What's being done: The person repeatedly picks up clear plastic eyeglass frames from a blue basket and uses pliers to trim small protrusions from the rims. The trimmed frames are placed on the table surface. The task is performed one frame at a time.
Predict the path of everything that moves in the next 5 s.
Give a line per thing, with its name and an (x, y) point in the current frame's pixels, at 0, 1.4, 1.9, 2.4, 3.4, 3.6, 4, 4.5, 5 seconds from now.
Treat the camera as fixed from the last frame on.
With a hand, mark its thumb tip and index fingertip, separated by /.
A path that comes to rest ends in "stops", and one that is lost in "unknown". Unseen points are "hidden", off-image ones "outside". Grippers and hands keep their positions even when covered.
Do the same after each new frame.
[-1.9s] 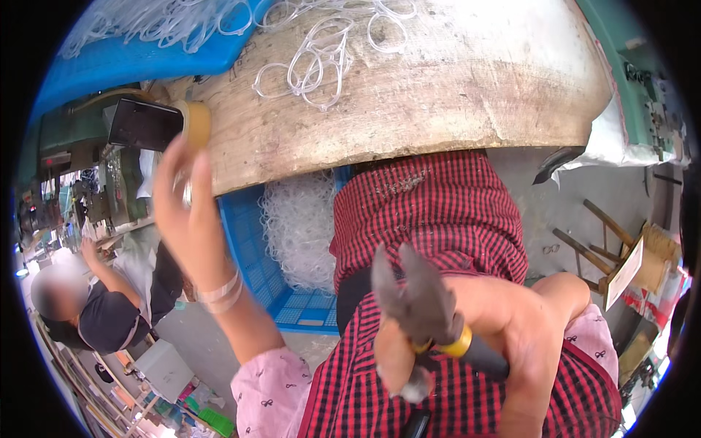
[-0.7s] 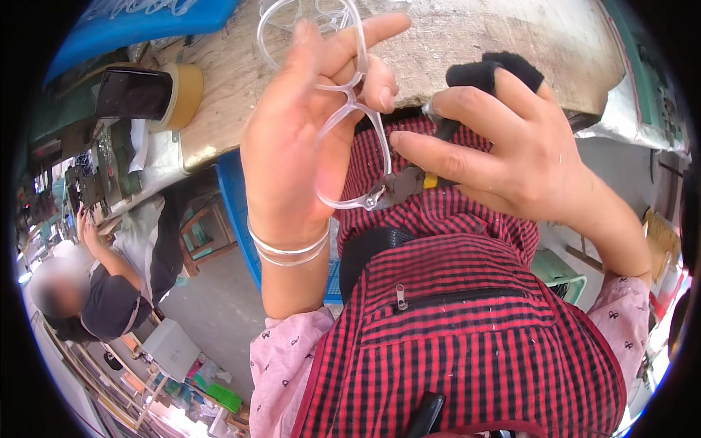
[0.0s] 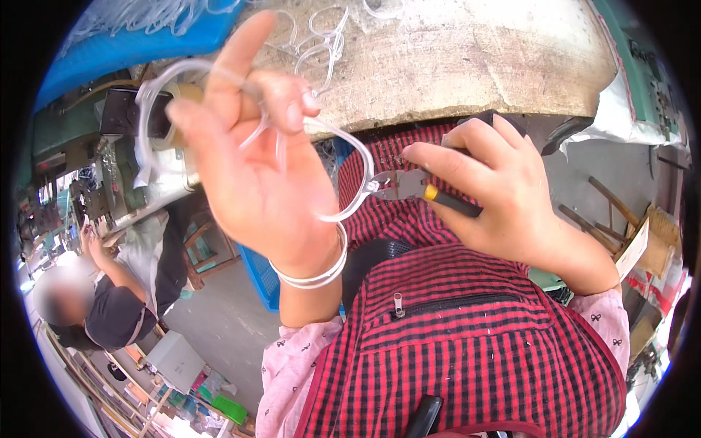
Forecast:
cutting pliers with black and yellow handles: (422, 188) (464, 169) (425, 178) (430, 182) (486, 153) (443, 183) (478, 187) (422, 190) (427, 194)
clear plastic eyeglass frame: (326, 46) (210, 77) (357, 86) (325, 92) hidden hidden hidden hidden hidden
clear plastic eyeglass frame: (294, 46) (294, 46) (294, 46) (294, 46) (294, 46) (294, 46) (288, 100) (361, 106) (346, 113)
left hand: (166, 119)/(253, 30) (157, 57)/outside (266, 30)/(374, 4) (237, 49)/(318, 9) (275, 205)/(272, 177) (294, 89)/(299, 66) (204, 71)/(294, 17) (262, 60)/(372, 41) (218, 81)/(332, 32)
right hand: (444, 194)/(416, 155) (458, 196)/(453, 143) (470, 171)/(411, 140) (451, 190)/(428, 155) (468, 187)/(456, 144) (440, 216)/(422, 180) (467, 205)/(462, 162) (467, 175)/(417, 147) (459, 183)/(438, 158)

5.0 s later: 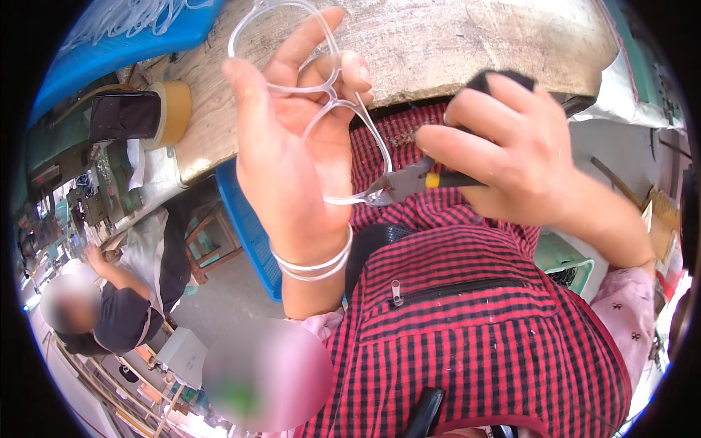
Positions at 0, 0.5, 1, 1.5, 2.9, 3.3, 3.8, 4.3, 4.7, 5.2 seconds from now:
cutting pliers with black and yellow handles: (423, 177) (406, 154) (485, 120) (492, 157) (352, 168) (376, 164) (389, 155) (476, 115) (372, 62) (384, 88)
clear plastic eyeglass frame: (331, 95) (231, 124) hidden hidden hidden hidden hidden hidden hidden hidden
clear plastic eyeglass frame: outside outside outside (354, 12) (256, 98) (203, 116) (206, 178) (321, 145) (367, 158) (366, 176)
left hand: (190, 75)/(311, 13) (123, 235)/(155, 72) (275, 172)/(260, 141) (338, 6)/outside (141, 81)/(262, 24) (108, 183)/(177, 56) (172, 349)/(115, 154) (218, 136)/(266, 63) (235, 142)/(306, 61) (262, 148)/(322, 85)
right hand: (457, 165)/(433, 139) (422, 171)/(408, 131) (477, 147)/(447, 128) (481, 187)/(459, 162) (394, 125)/(326, 123) (406, 166)/(369, 128) (395, 209)/(367, 166) (456, 146)/(421, 78) (427, 93)/(369, 21) (433, 104)/(387, 58)

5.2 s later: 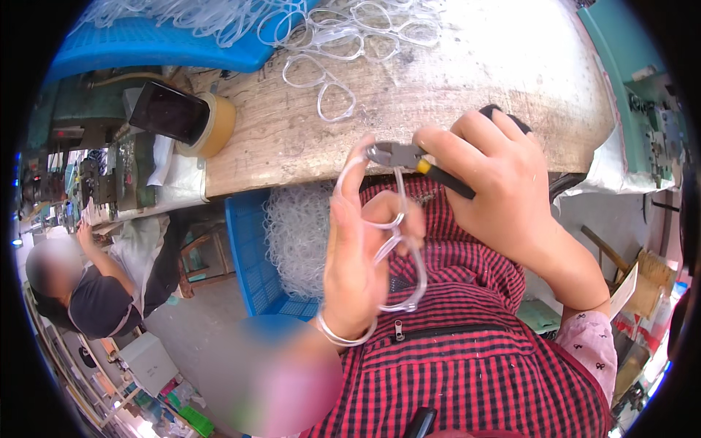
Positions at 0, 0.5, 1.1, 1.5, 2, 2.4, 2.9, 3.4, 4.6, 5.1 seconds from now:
cutting pliers with black and yellow handles: (416, 161) (435, 209) (424, 222) (423, 225) (429, 227) (416, 220) (441, 164) (441, 170) (470, 228) (420, 233)
clear plastic eyeglass frame: (322, 84) (322, 84) (344, 141) (380, 148) (341, 144) (343, 175) (407, 236) (416, 236) hidden hidden
clear plastic eyeglass frame: hidden hidden hidden hidden hidden hidden hidden (351, 35) (326, 58) (365, 141)
left hand: (323, 193)/(365, 146) (323, 65)/(288, 78) (252, 97)/(364, 68) (333, 83)/(405, 94) (261, 113)/(334, 75) (250, 197)/(294, 102) (309, 173)/(386, 135) (311, 179)/(391, 133) (346, 33)/(345, 40) (261, 85)/(395, 75)
right hand: (450, 179)/(425, 138) (441, 235)/(435, 193) (455, 227)/(422, 191) (460, 214)/(424, 195) (446, 233)/(431, 204) (425, 236)/(412, 204) (466, 187)/(444, 135) (467, 191)/(447, 135) (454, 270)/(451, 215) (454, 234)/(422, 197)

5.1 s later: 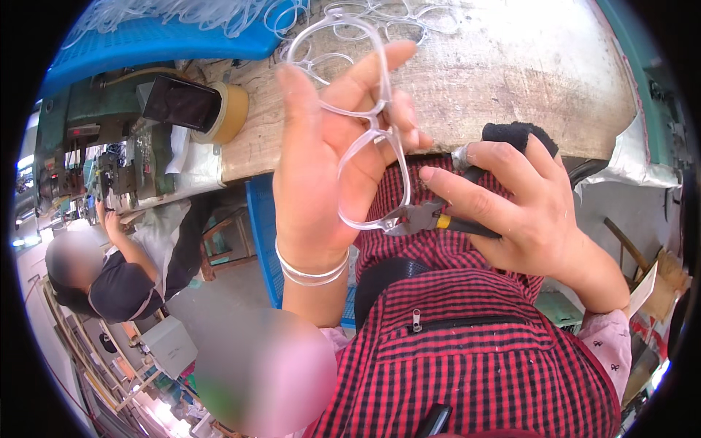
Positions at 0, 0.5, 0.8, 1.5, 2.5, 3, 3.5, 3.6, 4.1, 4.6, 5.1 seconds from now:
cutting pliers with black and yellow handles: (434, 216) (438, 214) (431, 204) (450, 154) (449, 201) (467, 205) (442, 218) (445, 218) (450, 208) (437, 205) (451, 213)
clear plastic eyeglass frame: (375, 122) (378, 128) (312, 136) (428, 231) hidden hidden hidden hidden hidden hidden hidden
clear plastic eyeglass frame: (311, 62) (311, 62) (311, 62) (311, 62) (311, 62) (333, 111) (402, 134) (407, 137) (350, 119) (311, 144) (306, 140)
left hand: (262, 70)/(402, 53) (284, 73)/(411, 63) (185, 197)/(283, 53) (318, 188)/(401, 120) (277, 83)/(265, 101) (263, 77)/(349, 51) (287, 68)/(431, 60) (289, 70)/(438, 66) (221, 128)/(324, 36) (186, 262)/(241, 63) (180, 197)/(259, 60)
right hand: (470, 218)/(434, 178) (479, 205)/(448, 187) (456, 218)/(438, 182) (480, 177)/(455, 114) (454, 228)/(443, 186) (472, 220)/(455, 177) (479, 206)/(437, 186) (476, 203)/(441, 184) (460, 220)/(450, 190) (462, 218)/(444, 177) (465, 224)/(442, 182)

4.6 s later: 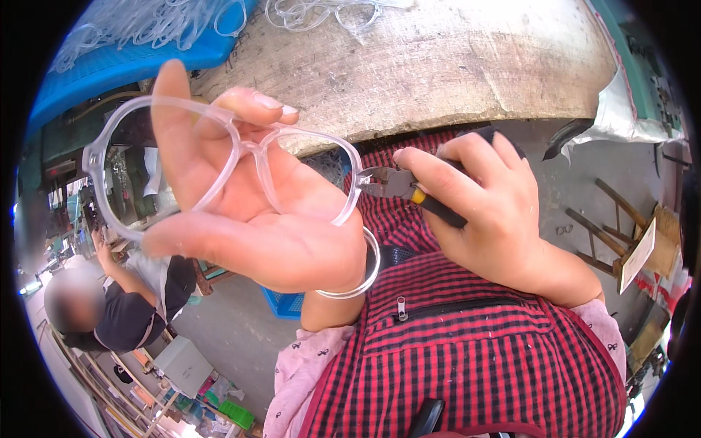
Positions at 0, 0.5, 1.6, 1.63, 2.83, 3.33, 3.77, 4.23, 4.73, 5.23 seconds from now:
cutting pliers with black and yellow handles: (411, 187) (425, 195) (421, 125) (422, 127) (408, 187) (407, 186) (415, 189) (419, 194) (419, 182) (396, 192)
clear plastic eyeglass frame: (250, 147) (250, 144) (404, 210) (403, 211) hidden hidden hidden hidden hidden hidden
clear plastic eyeglass frame: hidden hidden outside outside (328, 103) (341, 109) (297, 106) (320, 114) (254, 125) (233, 203)
left hand: (146, 288)/(176, 79) (141, 224)/(196, 72) (314, 169)/(388, 114) (321, 172)/(388, 119) (224, 69)/(323, 25) (230, 68)/(333, 27) (157, 130)/(240, 34) (192, 90)/(307, 28) (139, 223)/(195, 56) (215, 384)/(120, 190)
right hand: (441, 197)/(412, 157) (443, 204)/(410, 162) (453, 146)/(415, 98) (454, 147)/(415, 102) (456, 178)/(396, 146) (446, 172)/(412, 155) (454, 186)/(406, 148) (462, 180)/(420, 160) (433, 196)/(409, 159) (414, 214)/(392, 164)

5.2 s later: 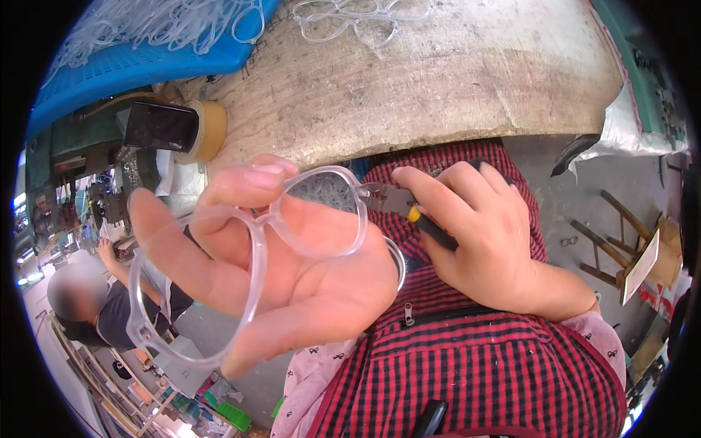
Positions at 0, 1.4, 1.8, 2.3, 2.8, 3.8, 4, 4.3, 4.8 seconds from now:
cutting pliers with black and yellow handles: (409, 206) (486, 171) (452, 214) (488, 95) (495, 66) (432, 213) (425, 201) (403, 206) (449, 173)
clear plastic eyeglass frame: (348, 23) (348, 23) (349, 16) (406, 74) (363, 156) (330, 146) (291, 142) (294, 174) hidden
clear plastic eyeglass frame: hidden (337, 1) (340, 3) (334, 61) (330, 73) stops
left hand: (232, 386)/(142, 194) (295, 246)/(283, 222) (378, 6)/(361, 16) (368, 62)/(357, 82) (335, 145)/(375, 86) (338, 136)/(310, 69) (248, 144)/(242, 70) (253, 191)/(233, 123) (325, 68)/(288, 78)
right hand: (424, 227)/(406, 180) (482, 203)/(467, 149) (448, 244)/(438, 197) (456, 120)/(449, 101) (472, 105)/(478, 72) (455, 213)/(436, 192) (442, 212)/(419, 174) (404, 228)/(391, 200) (440, 235)/(423, 171)

